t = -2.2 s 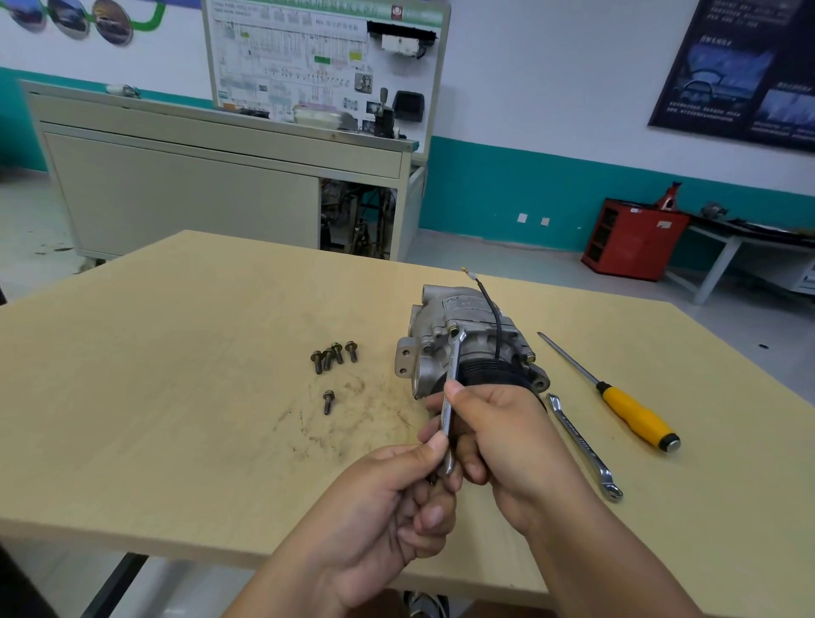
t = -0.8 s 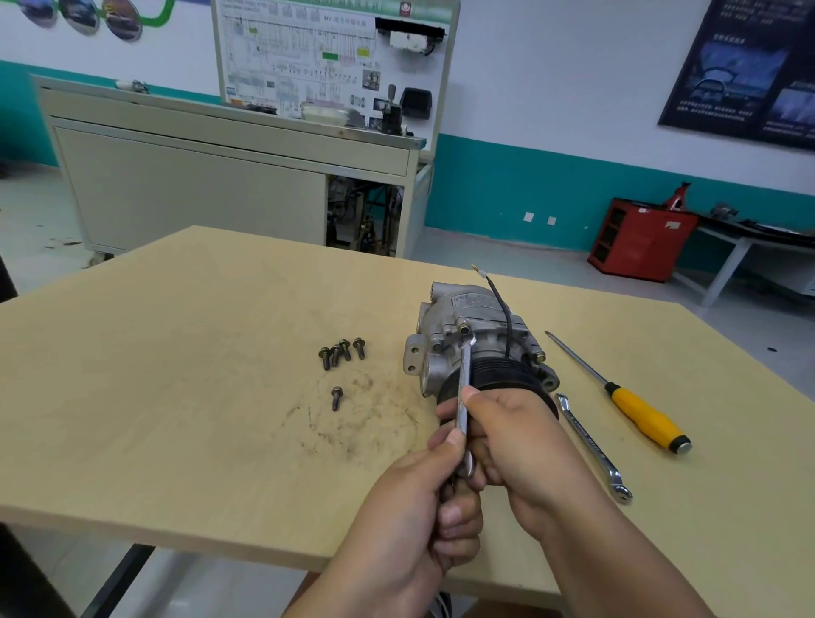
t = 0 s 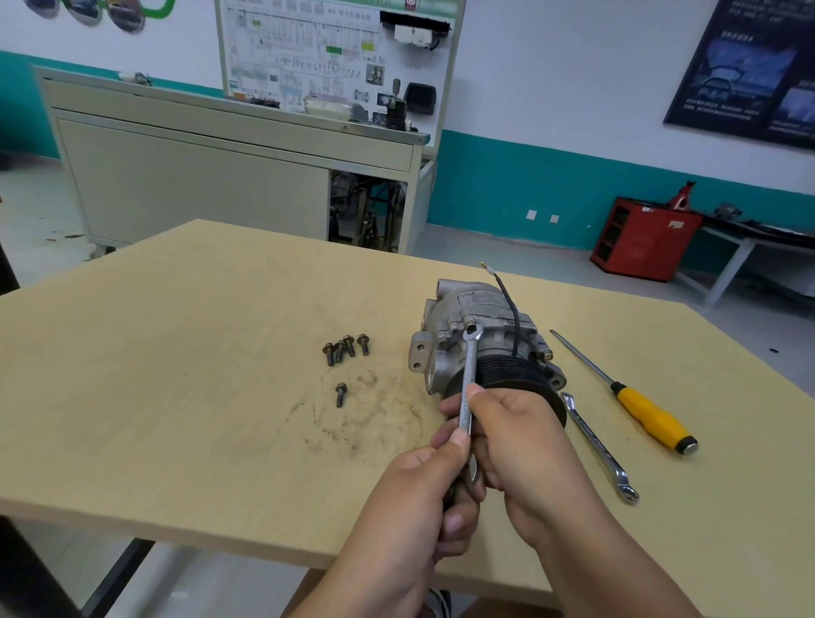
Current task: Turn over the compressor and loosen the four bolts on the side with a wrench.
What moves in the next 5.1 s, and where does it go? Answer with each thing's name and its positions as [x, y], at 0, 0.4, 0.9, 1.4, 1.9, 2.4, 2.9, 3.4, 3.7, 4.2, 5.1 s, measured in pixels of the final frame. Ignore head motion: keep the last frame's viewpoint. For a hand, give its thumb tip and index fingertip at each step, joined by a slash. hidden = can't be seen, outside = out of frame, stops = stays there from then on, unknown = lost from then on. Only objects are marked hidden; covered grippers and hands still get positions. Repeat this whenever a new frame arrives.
left hand: [464, 427]/[474, 495] [463, 424]/[470, 483] [467, 423]/[475, 488] [459, 423]/[470, 486] [459, 428]/[471, 489] [452, 418]/[469, 481] [458, 428]/[482, 499] [457, 424]/[471, 488] [456, 424]/[470, 486] [451, 417]/[467, 483] [433, 413]/[471, 473]
right hand: [469, 385]/[440, 414] [466, 381]/[436, 411] [466, 381]/[440, 413] [463, 378]/[436, 411] [465, 381]/[438, 414] [458, 386]/[439, 415] [465, 393]/[437, 423] [464, 386]/[436, 415] [464, 388]/[437, 418] [460, 382]/[434, 414] [445, 380]/[442, 416]

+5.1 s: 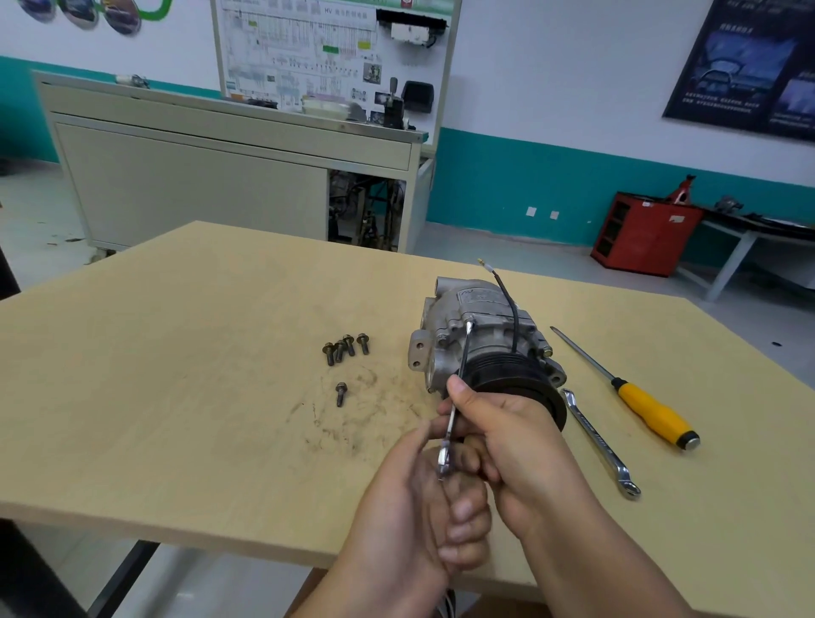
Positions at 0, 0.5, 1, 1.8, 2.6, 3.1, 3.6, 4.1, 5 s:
small silver combination wrench: [456, 398] [464, 401] [471, 399] [494, 378] [462, 386] [465, 392] [465, 399] [471, 399] [487, 388]
left hand: [432, 411]/[471, 471] [461, 416]/[488, 496] [479, 421]/[485, 518] [506, 393]/[540, 482] [455, 420]/[474, 488] [459, 411]/[487, 483] [471, 439]/[490, 516] [464, 428]/[510, 500] [494, 399]/[540, 485]
right hand: [444, 378]/[441, 414] [451, 383]/[449, 422] [459, 378]/[455, 418] [494, 383]/[471, 400] [451, 379]/[428, 394] [447, 388]/[440, 404] [452, 391]/[443, 412] [455, 388]/[455, 415] [470, 374]/[479, 408]

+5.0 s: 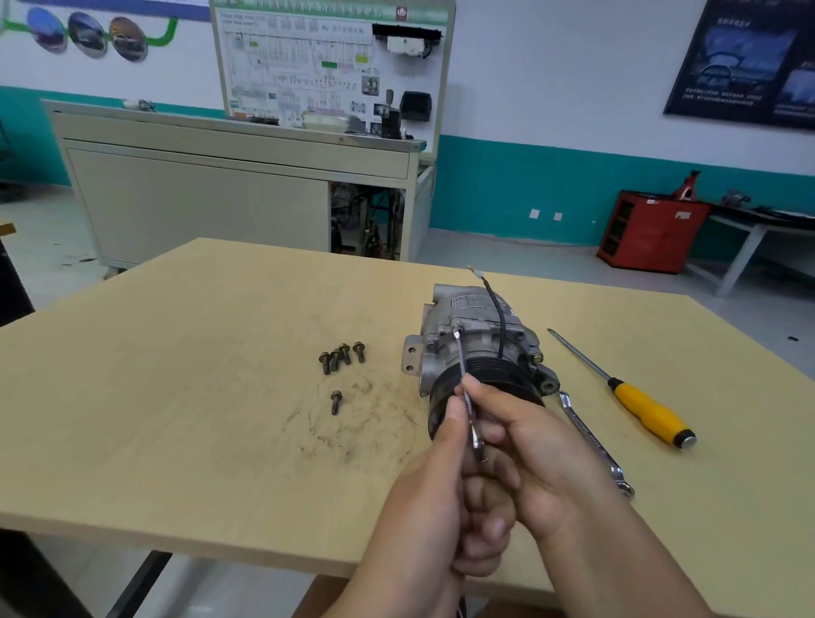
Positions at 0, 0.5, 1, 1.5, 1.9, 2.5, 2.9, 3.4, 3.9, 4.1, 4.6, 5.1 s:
small silver combination wrench: [466, 391] [449, 391] [458, 401] [465, 401] [473, 392] [464, 401] [461, 402] [460, 399] [457, 399] [455, 398] [445, 393] [448, 391]
left hand: [467, 401]/[516, 484] [457, 402]/[479, 470] [463, 423]/[499, 501] [476, 419]/[513, 503] [489, 423]/[515, 484] [477, 420]/[520, 507] [468, 432]/[509, 513] [467, 427]/[506, 508] [461, 426]/[502, 508] [456, 427]/[495, 511] [439, 418]/[470, 500] [435, 426]/[452, 490]
right hand: [454, 378]/[460, 411] [442, 374]/[420, 391] [443, 380]/[440, 402] [446, 379]/[453, 403] [473, 377]/[454, 393] [448, 375]/[452, 405] [444, 382]/[441, 407] [445, 376]/[437, 403] [441, 376]/[436, 402] [440, 376]/[434, 403] [433, 372]/[423, 401] [439, 370]/[415, 390]

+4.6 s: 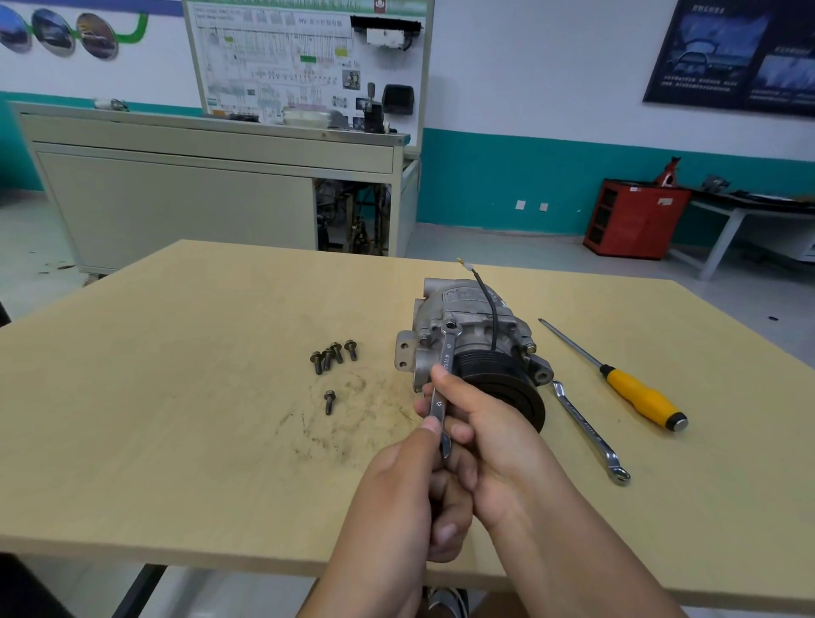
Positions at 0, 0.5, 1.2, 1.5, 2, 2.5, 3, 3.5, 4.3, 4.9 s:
small silver combination wrench: [441, 389] [443, 387] [460, 385] [462, 385] [458, 392] [455, 391] [440, 389] [440, 385] [451, 400] [444, 395]
left hand: [435, 414]/[471, 496] [432, 423]/[452, 487] unknown
right hand: [428, 368]/[419, 398] [434, 366]/[410, 388] [444, 365]/[439, 390] [451, 368]/[432, 387] [454, 377]/[421, 392] [450, 374]/[414, 388] [433, 376]/[402, 390] [429, 369]/[421, 396] [452, 358]/[415, 392] [443, 355]/[400, 387]

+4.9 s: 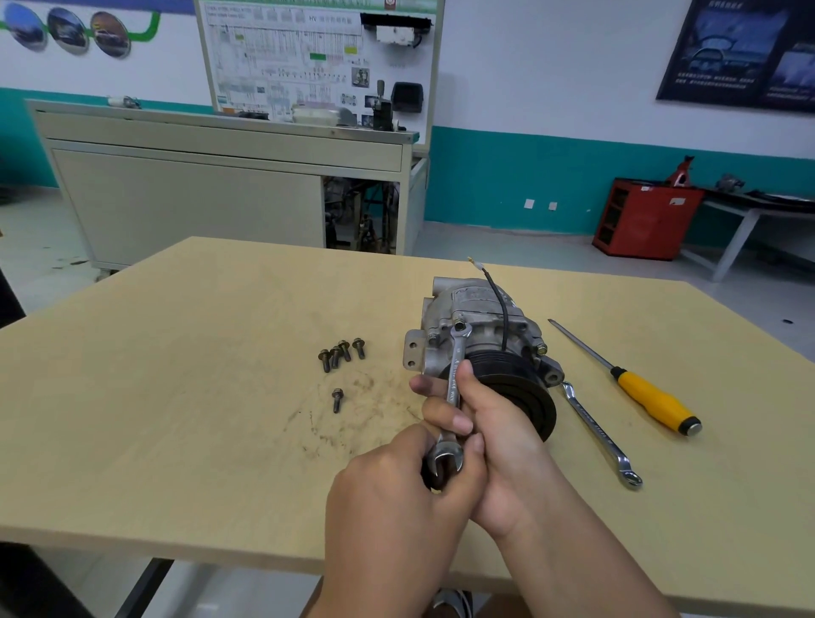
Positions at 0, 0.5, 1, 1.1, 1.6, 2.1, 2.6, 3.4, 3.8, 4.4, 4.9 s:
small silver combination wrench: [453, 395] [453, 392] [451, 390] [452, 389] [443, 387] [452, 391] [460, 392] [475, 405] [474, 399] [482, 389] [495, 389]
left hand: [487, 451]/[440, 500] [483, 449]/[445, 494] [480, 436]/[440, 472] [474, 429]/[450, 476] [442, 436]/[432, 466] [447, 417]/[457, 487] [466, 414]/[472, 491] [507, 439]/[530, 537] [503, 433]/[506, 527] [513, 425]/[508, 504] [532, 415]/[545, 493]
right hand: [452, 354]/[408, 386] [452, 354]/[408, 385] [447, 350]/[393, 392] [441, 357]/[389, 394] [428, 391]/[400, 403] [442, 389]/[415, 407] [450, 380]/[432, 412] [459, 380]/[454, 418] [463, 375]/[453, 409] [474, 370]/[460, 400] [482, 363]/[461, 397]

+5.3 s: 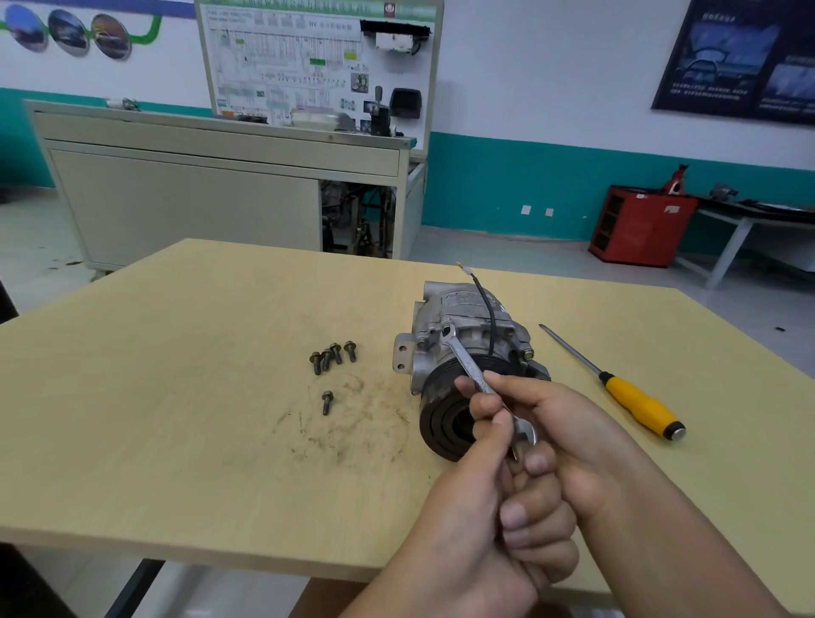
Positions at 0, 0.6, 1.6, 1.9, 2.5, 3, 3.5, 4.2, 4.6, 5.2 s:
small silver combination wrench: [481, 382] [475, 379] [447, 381] [445, 383] [451, 400] [456, 400] [469, 384] [449, 387] [446, 394] [455, 402]
left hand: [507, 396]/[540, 483] [518, 402]/[519, 472] [449, 397]/[488, 481] [444, 413]/[469, 480] [453, 409]/[481, 509] [462, 421]/[480, 525] [499, 415]/[526, 478] [449, 416]/[459, 500] [455, 402]/[454, 496] [462, 424]/[485, 522]
right hand: [474, 377]/[448, 390] [470, 369]/[460, 385] [429, 365]/[410, 377] [437, 365]/[410, 376] [442, 371]/[433, 401] [440, 375]/[439, 405] [468, 360]/[457, 388] [432, 363]/[424, 378] [441, 368]/[424, 384] [455, 376]/[439, 387]

